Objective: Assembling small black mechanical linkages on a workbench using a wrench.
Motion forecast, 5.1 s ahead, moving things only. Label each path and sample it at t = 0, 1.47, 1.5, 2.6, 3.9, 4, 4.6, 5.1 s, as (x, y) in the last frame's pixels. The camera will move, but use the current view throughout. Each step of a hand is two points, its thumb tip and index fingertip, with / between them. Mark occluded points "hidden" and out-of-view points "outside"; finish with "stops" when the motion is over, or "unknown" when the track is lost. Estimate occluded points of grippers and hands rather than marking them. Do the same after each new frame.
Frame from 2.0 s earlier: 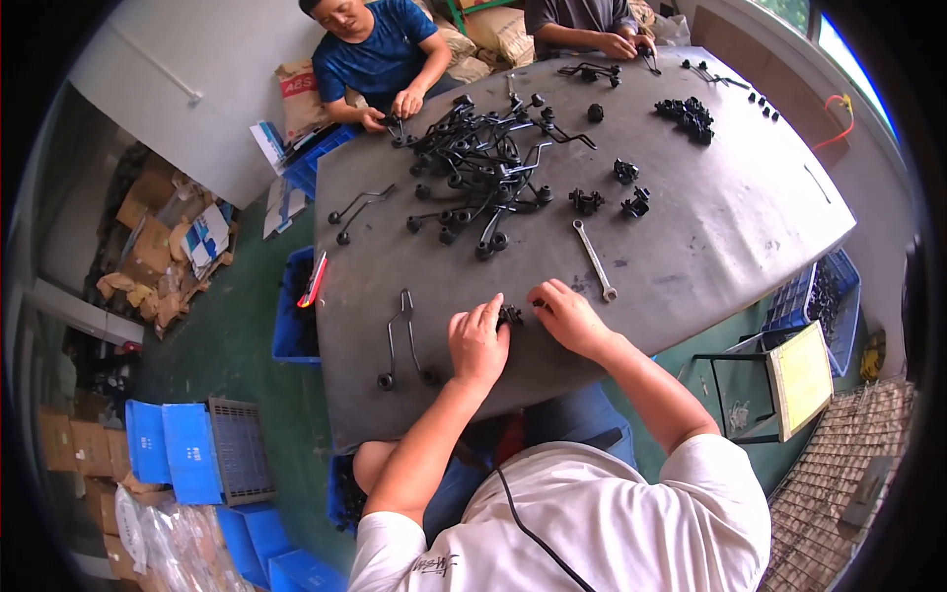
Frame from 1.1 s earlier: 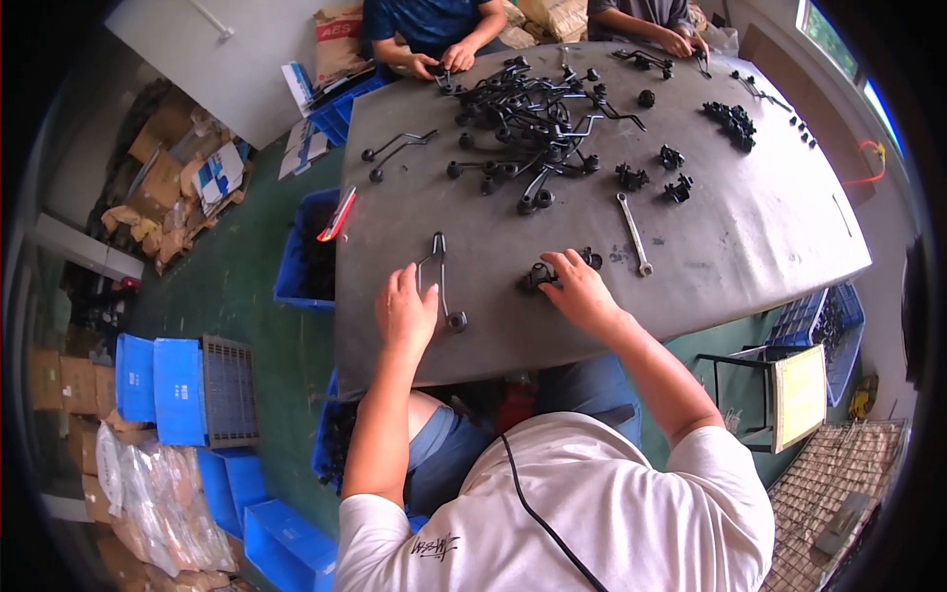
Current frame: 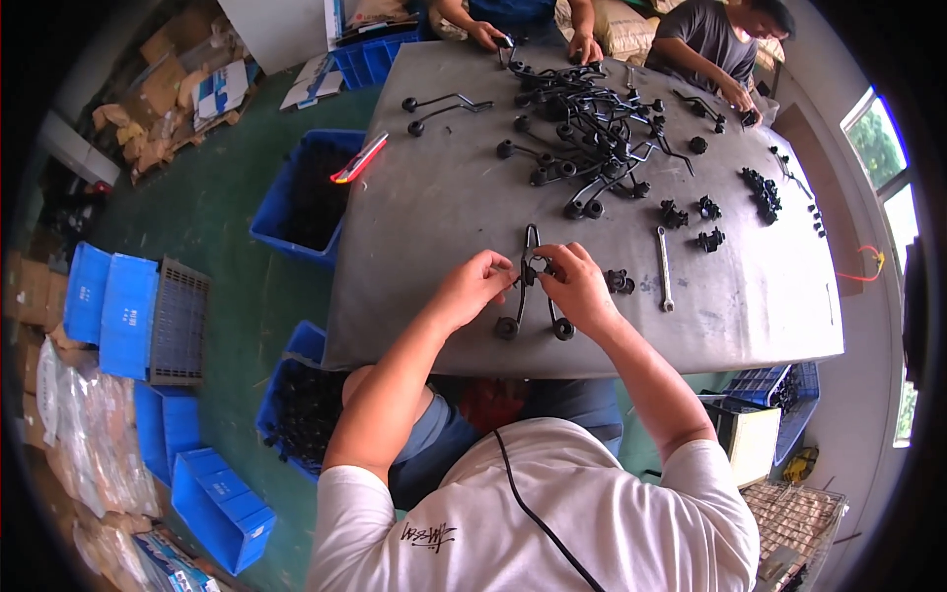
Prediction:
black plastic clamp half: (539, 266) (532, 266) (533, 265) (528, 274) (521, 271) stops
left hand: (513, 271)/(510, 269) (520, 285)/(514, 265) (521, 286)/(514, 265) (528, 296)/(528, 258) (525, 298)/(523, 259) stops
right hand: (545, 278)/(537, 252) (543, 280)/(542, 252) (542, 281)/(542, 251) (542, 291)/(544, 261) (610, 286)/(619, 270) (609, 282)/(615, 268) (544, 266)/(542, 262) (533, 272)/(537, 270)

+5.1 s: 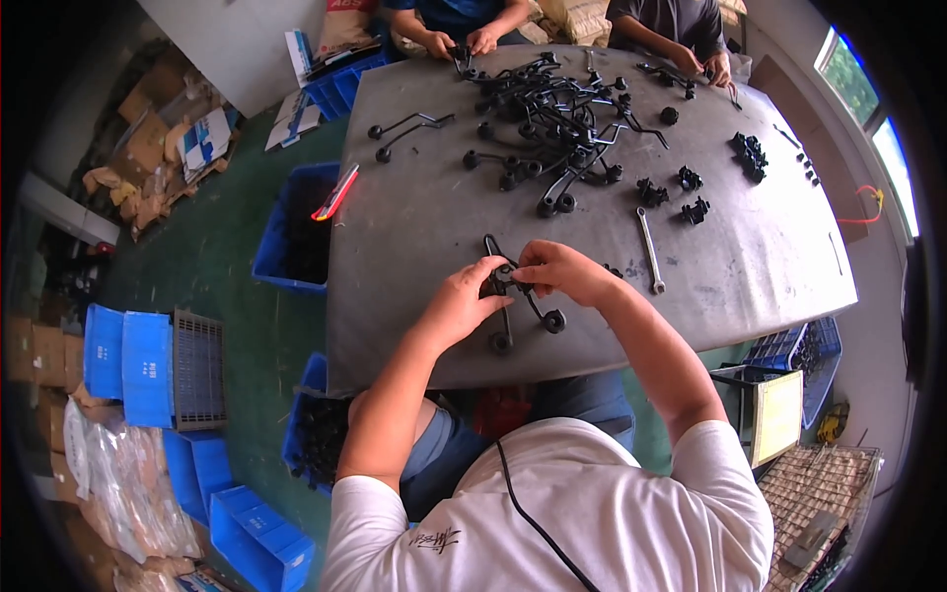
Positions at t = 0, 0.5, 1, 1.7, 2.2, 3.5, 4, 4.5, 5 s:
black V-shaped wire linkage: (512, 293) (512, 289) (514, 281) (491, 279) (506, 286) (517, 290) (517, 288) (521, 291) (524, 292)
black plastic clamp half: (613, 272) (613, 272) (613, 272) (612, 270) (612, 268) (518, 278) (519, 279) (522, 280) (528, 280)
left hand: (506, 302)/(501, 262) (505, 300)/(499, 259) (505, 294)/(496, 255) (478, 284)/(462, 272) (491, 285)/(474, 273) (497, 283)/(491, 287) (497, 284)/(492, 289) (501, 286)/(495, 291) (505, 288)/(495, 289)
right hand: (516, 276)/(521, 274) (511, 270)/(514, 267) (506, 267)/(523, 249) (565, 282)/(576, 263) (614, 277)/(621, 268) (519, 290)/(521, 266) (605, 267)/(609, 255) (532, 288)/(532, 277) (539, 288)/(540, 275)

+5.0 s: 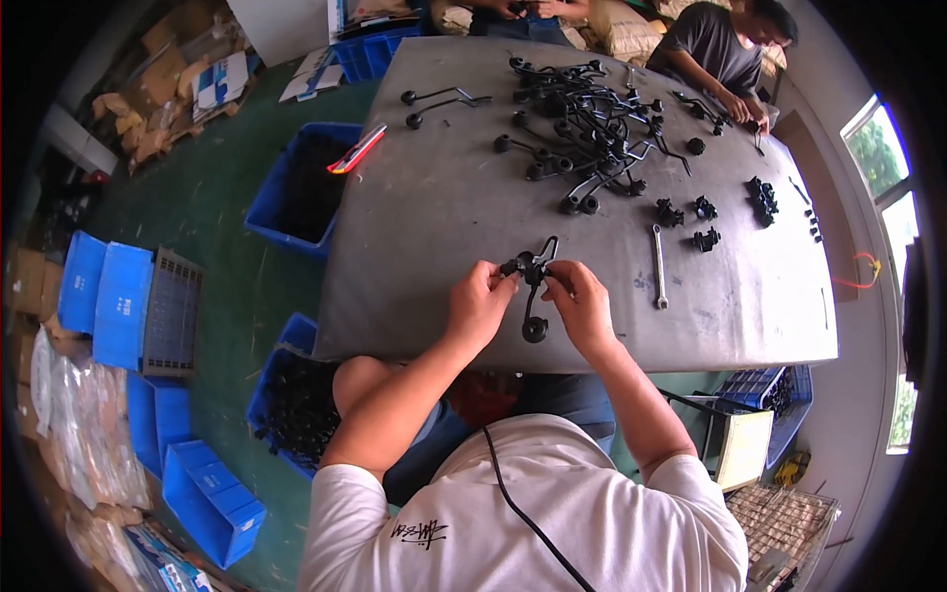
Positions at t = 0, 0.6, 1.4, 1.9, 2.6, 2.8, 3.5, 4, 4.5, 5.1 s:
silver combination wrench: (658, 265) (658, 265) (658, 265) (658, 265) (658, 265) (658, 265) (620, 267) (565, 313) (568, 232) (563, 313)
left hand: (513, 276)/(503, 276) (516, 278)/(503, 279) (515, 279)/(503, 277) (519, 279)/(504, 278) (517, 278)/(500, 270) (512, 276)/(498, 267) (506, 279)/(485, 257) (508, 282)/(491, 255) (505, 282)/(494, 256) (513, 279)/(502, 253)
right hand: (549, 282)/(552, 269) (549, 284)/(551, 271) (545, 279)/(557, 282) (551, 270)/(557, 286) (546, 267)/(546, 288) (558, 268)/(556, 291) (606, 277)/(609, 268) (556, 304)/(559, 293) (561, 227)/(559, 238) (551, 289)/(555, 282)

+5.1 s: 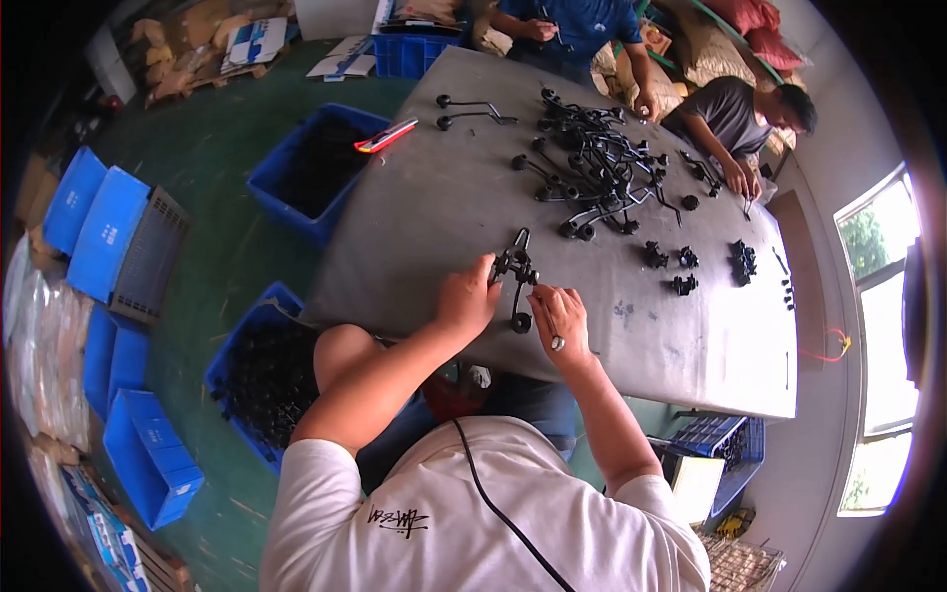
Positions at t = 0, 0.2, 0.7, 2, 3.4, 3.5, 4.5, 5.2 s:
black V-shaped wire linkage: (518, 275) (507, 271) (240, 301) hidden hidden hidden hidden hidden
black plastic clamp half: (513, 262) (503, 257) (233, 308) hidden hidden hidden hidden hidden
silver combination wrench: (546, 314) (554, 254) (587, 259) (707, 330) stops
black V-shaped wire linkage: (663, 201) hidden hidden (651, 200) (467, 251) (461, 244) (445, 234) (445, 234)
black plastic clamp assembly: (656, 255) (656, 255) (656, 255) (656, 255) (598, 277) (588, 276) (525, 284) (524, 283)
left hand: (497, 285)/(492, 258) (494, 282)/(488, 255) (248, 310)/(227, 311) (531, 319)/(536, 284) (469, 277)/(456, 233) (459, 269)/(444, 226) (525, 291)/(535, 265) (523, 291)/(534, 263)
right hand: (532, 299)/(537, 292) (541, 255)/(536, 260) (589, 267)/(606, 273) (655, 223)/(665, 212) (611, 278)/(615, 268) (597, 278)/(602, 268) (547, 292)/(550, 289) (547, 294)/(552, 285)

